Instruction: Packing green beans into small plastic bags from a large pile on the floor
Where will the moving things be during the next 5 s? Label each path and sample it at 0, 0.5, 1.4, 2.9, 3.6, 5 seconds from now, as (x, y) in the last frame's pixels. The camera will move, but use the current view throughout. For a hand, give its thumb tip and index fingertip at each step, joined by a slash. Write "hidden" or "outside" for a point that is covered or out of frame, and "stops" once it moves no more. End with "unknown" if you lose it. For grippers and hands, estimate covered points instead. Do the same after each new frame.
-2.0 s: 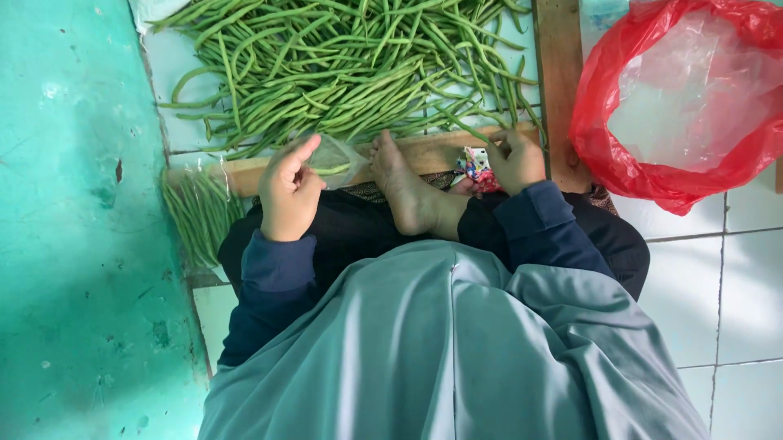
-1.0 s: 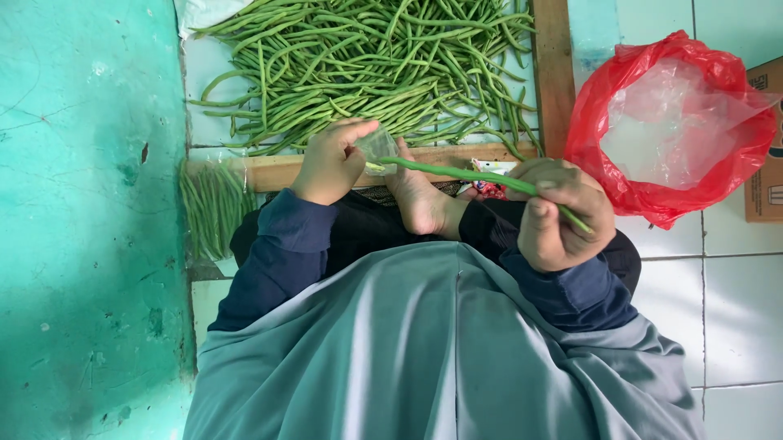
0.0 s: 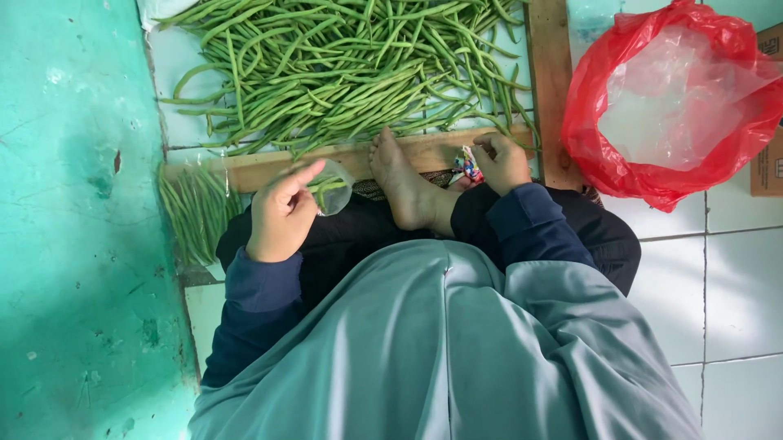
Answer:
small clear plastic bag: (328, 188) (341, 173) (340, 145) (375, 166) (386, 190) (388, 232)
green bean: hidden hidden hidden (405, 84) (564, 220) (394, 229)
left hand: (304, 197)/(321, 166) (314, 186)/(324, 150) (309, 161)/(320, 128) (337, 179)/(352, 144) (364, 190)/(381, 157) (364, 228)/(386, 208)
right hand: (476, 147)/(477, 140) (436, 136)/(435, 131) (430, 111)/(433, 106) (425, 91)/(420, 83) (661, 274)/(645, 250) (418, 215)/(429, 202)

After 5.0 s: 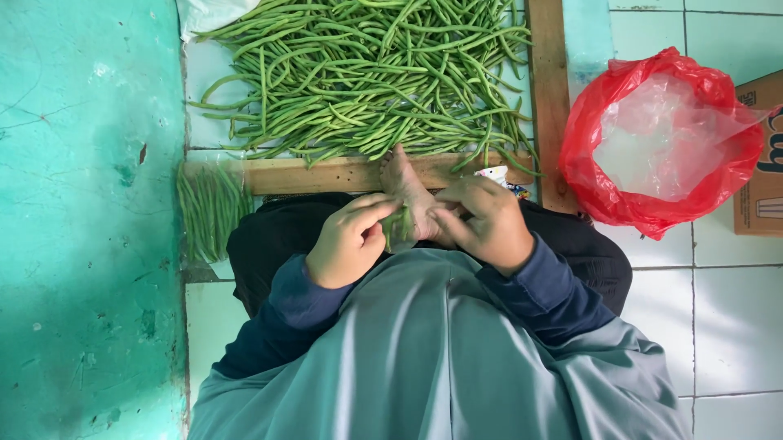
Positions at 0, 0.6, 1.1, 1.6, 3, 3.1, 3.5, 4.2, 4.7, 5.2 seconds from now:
small clear plastic bag: (399, 226) (385, 207) (369, 189) (361, 188) (393, 175) (393, 173) (387, 160) (451, 166) (470, 161) (483, 155)
green bean: hidden hidden (440, 121) (444, 131) (398, 172) (397, 166) hidden hidden hidden hidden
left hand: (377, 221)/(399, 203) (355, 210)/(380, 185) (343, 197)/(362, 169) (337, 197)/(353, 165) (375, 168)/(402, 144) (376, 169)/(403, 145) (366, 155)/(392, 129) (419, 191)/(416, 149) (427, 186)/(434, 184) (389, 160)/(385, 144)
right hand: (430, 209)/(440, 199) (481, 152)/(484, 149) (462, 143)/(465, 133) (465, 143)/(468, 137) (416, 163)/(423, 149) (424, 165)/(428, 155) (422, 187)/(434, 175) (450, 172)/(451, 178) (471, 169)/(475, 175) (483, 161)/(481, 167)

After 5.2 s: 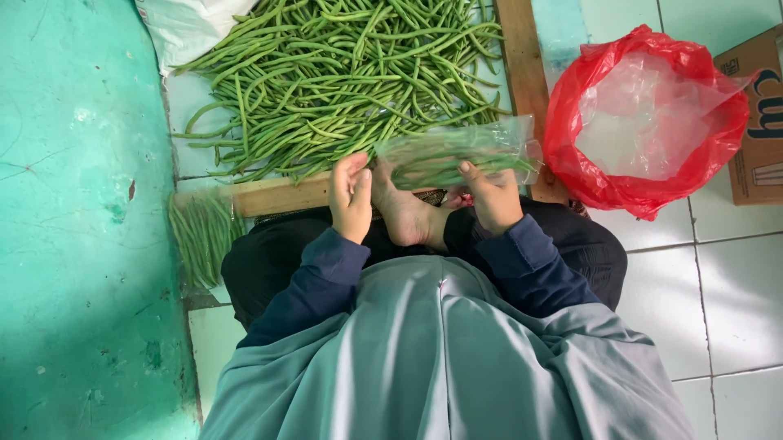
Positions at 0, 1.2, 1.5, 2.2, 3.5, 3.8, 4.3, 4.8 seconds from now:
small clear plastic bag: (460, 156) (370, 180) (367, 193) (375, 198) (321, 160) (322, 158) (303, 170) (282, 190)
green bean: hidden hidden hidden hidden (464, 106) (470, 130) (450, 189) (425, 198)
left hand: (366, 172)/(362, 156) (368, 196)/(366, 183) (362, 197)/(361, 181) (377, 204)/(382, 192) (314, 159)/(326, 151) (309, 160)/(323, 150) (296, 176)/(307, 161) (284, 172)/(280, 204)
right hand: (461, 162)/(460, 168) (441, 213)/(434, 211) (416, 226)/(416, 223) (435, 206)/(434, 207) (488, 131)/(489, 127) (507, 151)/(512, 141) (506, 206)/(511, 195) (480, 215)/(480, 204)

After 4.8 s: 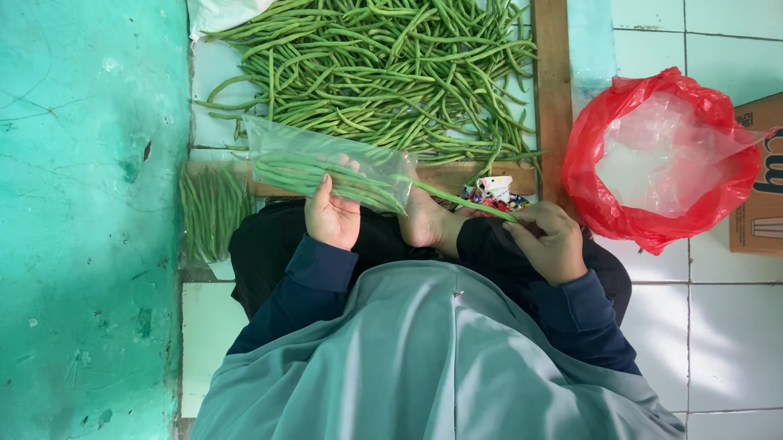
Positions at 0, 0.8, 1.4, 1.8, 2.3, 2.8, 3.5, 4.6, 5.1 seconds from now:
small clear plastic bag: (329, 166) (393, 193) (343, 175) (327, 176) (329, 179) (333, 169) (325, 176) (359, 142) (353, 168)
green bean: (455, 198) (399, 185) (347, 166) (333, 167) (332, 170) (337, 161) (327, 167) hidden hidden
green bean: hidden hidden hidden hidden hidden hidden (442, 134) (530, 182) (480, 206)
left hand: (334, 149)/(325, 181) (397, 194)/(391, 170) (337, 175)/(336, 165) (323, 181)/(325, 175) (327, 184)/(329, 180) (332, 175)/(329, 169) (322, 179)/(320, 175) (345, 155)/(366, 147) (343, 179)/(348, 165)
right hand: (507, 222)/(509, 212) (444, 229)/(448, 227) (452, 221)/(452, 215) (472, 186)/(472, 178) (449, 129)/(452, 126) (463, 140)/(464, 141) (450, 135)/(451, 129) (597, 208)/(602, 211) (539, 224)/(550, 222)

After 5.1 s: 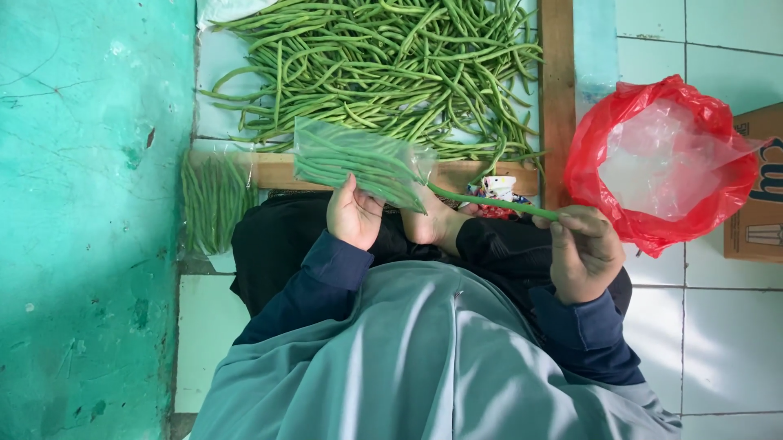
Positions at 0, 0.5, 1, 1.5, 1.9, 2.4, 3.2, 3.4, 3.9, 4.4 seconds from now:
small clear plastic bag: (362, 163) (402, 189) (400, 186) (419, 195) (463, 197) (458, 218) (418, 183) (426, 183) (423, 188) (442, 203)
green bean: (492, 203) (435, 194) (434, 190) (423, 184) hidden hidden hidden hidden hidden hidden
left hand: (352, 173)/(357, 160) (388, 193)/(389, 180) (386, 191)/(388, 181) (408, 204)/(410, 195) (436, 232)/(443, 219) (441, 240)/(446, 217) (436, 213)/(435, 193) (441, 215)/(439, 202) (434, 216)/(434, 198) (440, 213)/(446, 205)
right hand: (550, 222)/(561, 220) (486, 234)/(477, 235) (494, 229)/(493, 228) (480, 205)/(498, 214) (486, 186)/(482, 185) (476, 195)/(464, 198) (441, 224)/(450, 210) (451, 213)/(453, 204) (446, 220)/(442, 220) (450, 207)/(451, 205)

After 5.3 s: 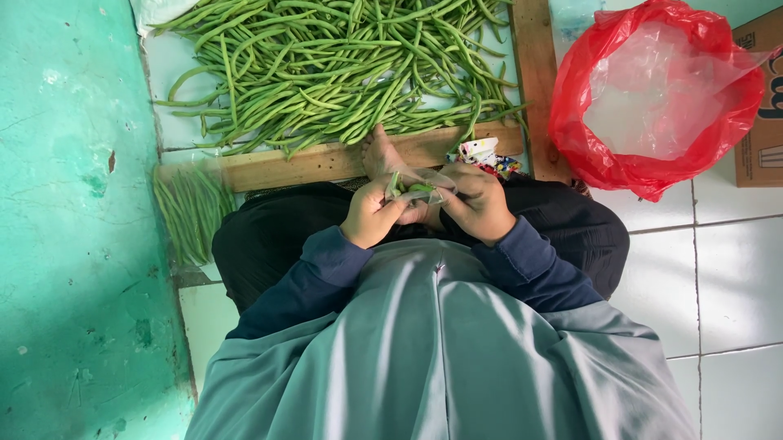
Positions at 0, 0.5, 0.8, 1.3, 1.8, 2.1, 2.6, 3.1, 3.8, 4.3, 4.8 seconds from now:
small clear plastic bag: (414, 193) (418, 194) (410, 200) (410, 214) (431, 219) (428, 184) (409, 160) (412, 174) (420, 169) (419, 148) (413, 152)
left hand: (416, 192)/(415, 181) (415, 192)/(419, 184) (418, 202)/(421, 202) (427, 223)/(426, 209) (434, 235)/(438, 226) (421, 196)/(426, 190) (421, 175)/(422, 167) (417, 188)/(416, 178) (437, 199)/(435, 190) (432, 172)/(427, 156) (421, 178)/(422, 160)
right hand: (427, 187)/(434, 194) (455, 190)/(453, 181) (416, 211)/(422, 201) (424, 221)/(424, 218) (452, 220)/(449, 221) (496, 181)/(500, 168) (446, 184)/(446, 167) (439, 190)/(437, 180) (450, 179)/(449, 176) (443, 171)/(441, 165) (430, 178)/(431, 171)

